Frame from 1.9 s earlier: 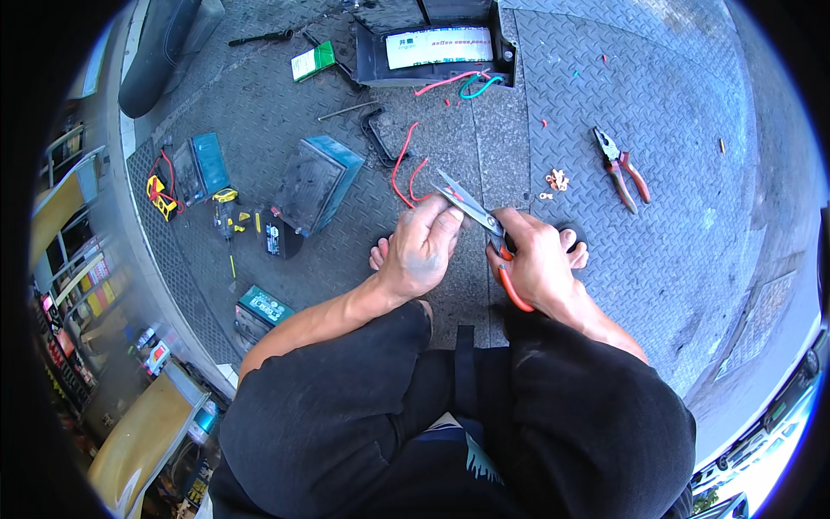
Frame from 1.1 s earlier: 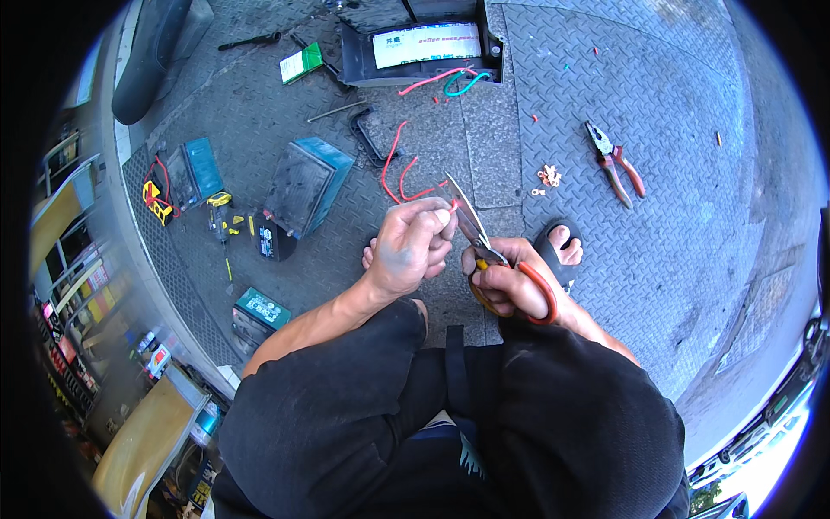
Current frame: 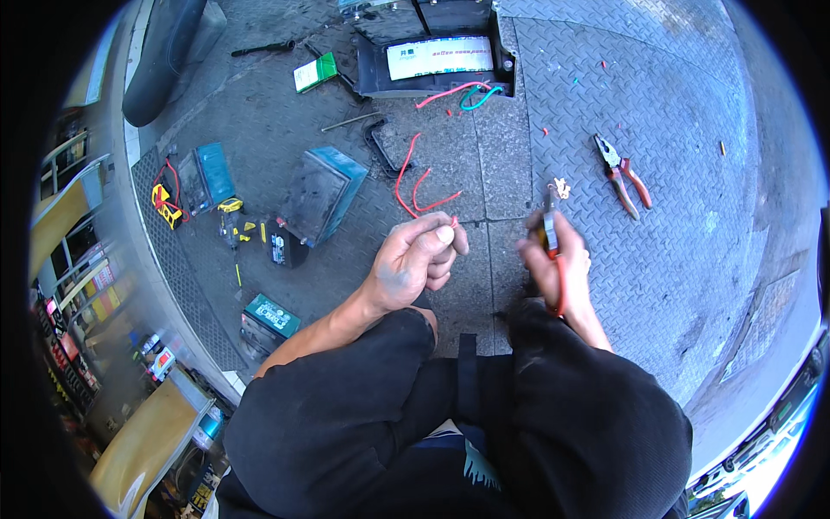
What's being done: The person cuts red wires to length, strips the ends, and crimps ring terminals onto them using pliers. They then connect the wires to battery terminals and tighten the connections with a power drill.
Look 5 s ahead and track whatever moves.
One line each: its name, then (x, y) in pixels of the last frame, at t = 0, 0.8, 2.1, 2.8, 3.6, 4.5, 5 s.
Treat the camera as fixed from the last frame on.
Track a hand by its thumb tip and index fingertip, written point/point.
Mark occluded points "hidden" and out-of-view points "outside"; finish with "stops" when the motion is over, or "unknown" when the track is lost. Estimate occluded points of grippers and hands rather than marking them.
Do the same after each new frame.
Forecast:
scissors with orange and yellow handles: (550, 240) (508, 238) (497, 259) (507, 257) (578, 197) (542, 188) (547, 193)
red wire piece: (454, 223) (464, 211) (453, 283) (466, 282) (460, 265) (452, 284) (486, 234)
left hand: (444, 229)/(458, 252) (467, 225)/(475, 225) (451, 218)/(461, 238) (455, 214)/(465, 235) (465, 208)/(479, 224) (475, 230)/(488, 238) (483, 241)/(490, 238)
right hand: (525, 241)/(531, 227) (499, 257)/(506, 221) (480, 275)/(486, 287) (492, 278)/(491, 281) (540, 220)/(546, 192) (492, 228)/(497, 182) (501, 236)/(502, 192)

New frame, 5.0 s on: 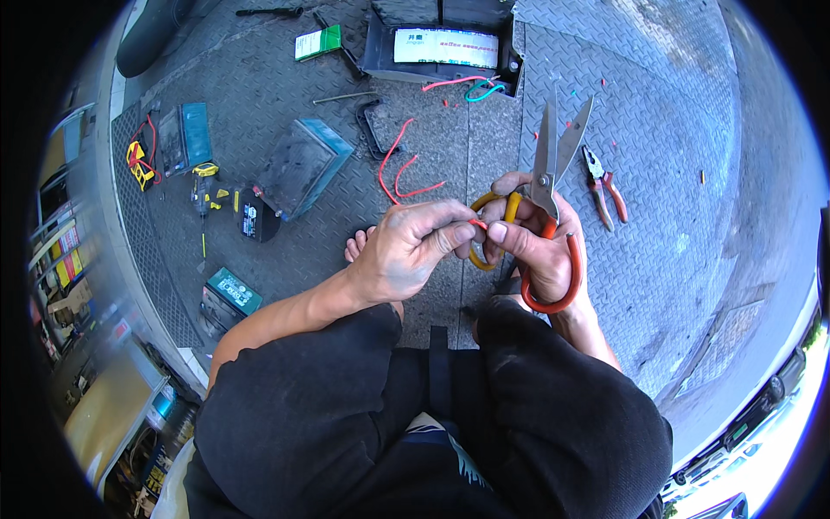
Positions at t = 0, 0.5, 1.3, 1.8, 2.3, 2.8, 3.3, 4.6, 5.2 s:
scissors with orange and yellow handles: (542, 192) (545, 191) (532, 195) (528, 193) (543, 184) (538, 184) (531, 186) (496, 222) (590, 199)
red wire piece: (476, 224) (438, 182) (386, 180) (388, 191) (510, 161) (486, 149) (432, 162) (407, 173) (427, 207)
left hand: (473, 230)/(477, 230) (473, 237)/(470, 227) (465, 243)/(467, 225) (467, 248)/(468, 229) (476, 243)/(470, 214) (463, 226)/(461, 223) (475, 221)/(472, 201) (461, 203)/(469, 197) (416, 201)/(446, 197)
right hand: (493, 228)/(496, 186) (497, 227)/(500, 184) (490, 232)/(489, 193) (490, 229)/(487, 197) (499, 216)/(503, 184) (496, 218)/(499, 184) (513, 208)/(501, 188) (479, 241)/(489, 199) (562, 219)/(557, 198)

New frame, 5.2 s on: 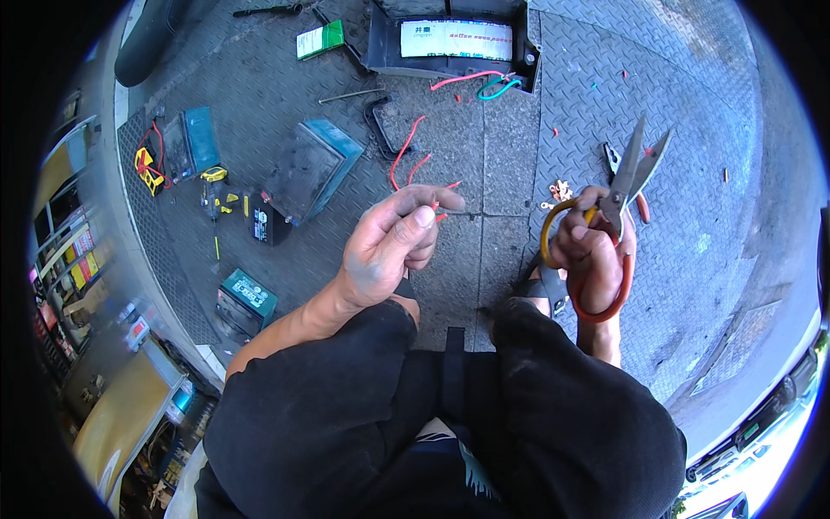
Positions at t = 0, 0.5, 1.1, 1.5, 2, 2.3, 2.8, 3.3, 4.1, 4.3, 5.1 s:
scissors with orange and yellow handles: (612, 208) (557, 214) (554, 201) (587, 218) (503, 249) (503, 246) (507, 242) (505, 245) (493, 257) (490, 263) (507, 236)
red wire piece: (438, 217) (417, 176) (417, 195) (461, 194) (433, 249) (474, 218) (472, 215) (476, 219) (430, 313) (427, 317) (450, 293)
left hand: (426, 212)/(459, 204) (464, 239)/(467, 226) (482, 245)/(478, 234) (415, 176)/(409, 165) (425, 187)/(449, 201) (464, 238)/(472, 230) (465, 244)/(471, 234) (466, 240)/(476, 229) (448, 234)/(457, 257) (447, 230)/(449, 257) (468, 213)/(471, 204)
right hand: (583, 228)/(577, 205) (511, 247)/(520, 208) (507, 220)/(521, 197) (534, 223)/(559, 202) (483, 269)/(490, 244) (488, 266)/(499, 228) (494, 262)/(505, 223) (490, 262)/(502, 224) (489, 278)/(482, 241) (490, 282)/(475, 252) (495, 261)/(503, 218)

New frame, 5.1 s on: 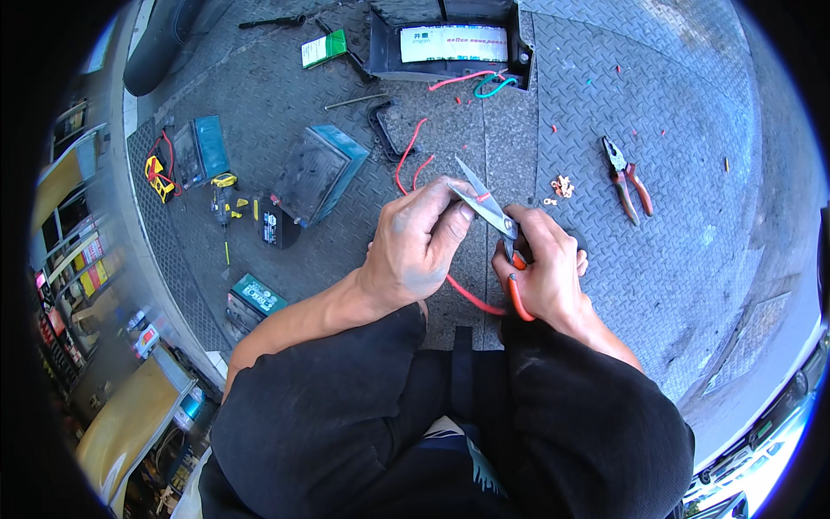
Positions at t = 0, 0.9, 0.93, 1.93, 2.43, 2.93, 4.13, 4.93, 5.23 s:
scissors with orange and yellow handles: (510, 230) (502, 245) (502, 245) (507, 231) (500, 253) (499, 255) (567, 209) (563, 206) (549, 217)
red wire piece: (454, 283) (416, 283) (414, 283) (461, 296) (444, 314) (465, 295) (440, 289) (462, 230) (462, 230)
left hand: (469, 204)/(471, 196) (464, 213)/(479, 228) (465, 213)/(478, 231) (467, 217)/(473, 215) (461, 212)/(468, 236) (458, 206)/(463, 231) (476, 224)/(484, 227) (391, 182)/(391, 167) (414, 211)/(420, 203)
right hand: (499, 254)/(505, 212) (497, 266)/(492, 231) (498, 267)/(490, 235) (499, 254)/(504, 214) (497, 272)/(483, 249) (487, 282)/(470, 266) (545, 218)/(545, 202) (548, 214)/(555, 195) (539, 217)/(550, 191)

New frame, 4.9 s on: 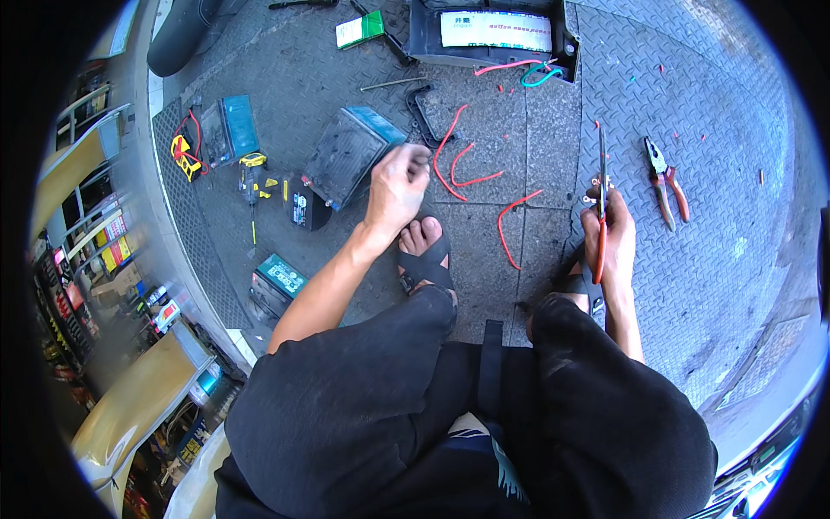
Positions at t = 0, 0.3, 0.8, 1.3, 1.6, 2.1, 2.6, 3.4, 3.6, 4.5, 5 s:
scissors with orange and yellow handles: (602, 205) (587, 215) (657, 204) (547, 213) (546, 213) (536, 225) (544, 233) (548, 241) (545, 241) (534, 253) (528, 248)
red wire piece: (437, 153) (437, 153) (461, 146) (513, 183) (510, 223) (473, 256) (472, 282) (472, 284) (475, 285) (484, 284) (486, 287)
left hand: (427, 169)/(428, 153) (450, 200)/(456, 192) (446, 158)/(448, 148) (504, 193)/(509, 180) (507, 193)/(513, 195) (494, 198)/(504, 210) (493, 215)/(510, 231) (498, 224)/(519, 233) (504, 225)/(525, 234) (497, 207)/(500, 237) (492, 204)/(493, 232)
right hand: (587, 212)/(594, 193) (577, 215)/(590, 189) (635, 188)/(627, 197) (543, 235)/(547, 196) (543, 236)/(547, 196) (533, 247)/(536, 211) (530, 247)/(538, 209) (537, 255)/(541, 217) (532, 254)/(539, 218) (522, 270)/(510, 252) (516, 278)/(500, 265)

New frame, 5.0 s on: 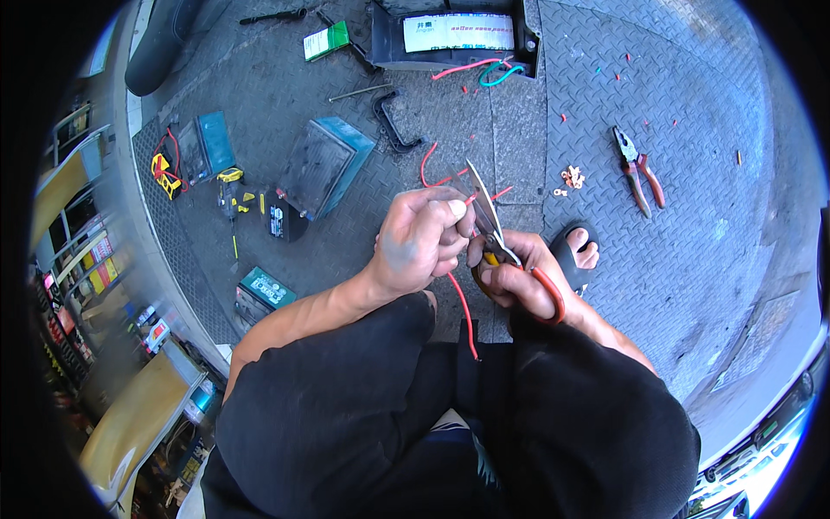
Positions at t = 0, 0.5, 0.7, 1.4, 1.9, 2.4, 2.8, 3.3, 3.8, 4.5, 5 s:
scissors with orange and yellow handles: (497, 245) (501, 222) (502, 218) (527, 239) (610, 181) (622, 173) (612, 167) stops
red wire piece: (456, 285) (447, 278) (467, 182) (455, 269) (448, 250) (412, 212) (424, 213) (427, 195) (446, 181) (446, 179) (485, 225)
left hand: (457, 204)/(460, 232) (466, 196)/(464, 203) (460, 194)/(461, 196) (455, 200)/(466, 220) (443, 173)/(467, 174) (396, 153)/(411, 149) (395, 148)/(410, 149) (425, 164)/(446, 165) (441, 188)/(452, 165) (489, 220)/(496, 204) (476, 230)/(480, 219)
right hand: (487, 275)/(471, 263) (495, 247)/(499, 213) (498, 242)/(501, 209) (509, 250)/(499, 238) (594, 181)/(602, 175) (616, 177)/(625, 172) (602, 191)/(628, 164) (573, 183)/(577, 169) (571, 192)/(571, 182) (507, 218)/(506, 206) (504, 222)/(497, 207)

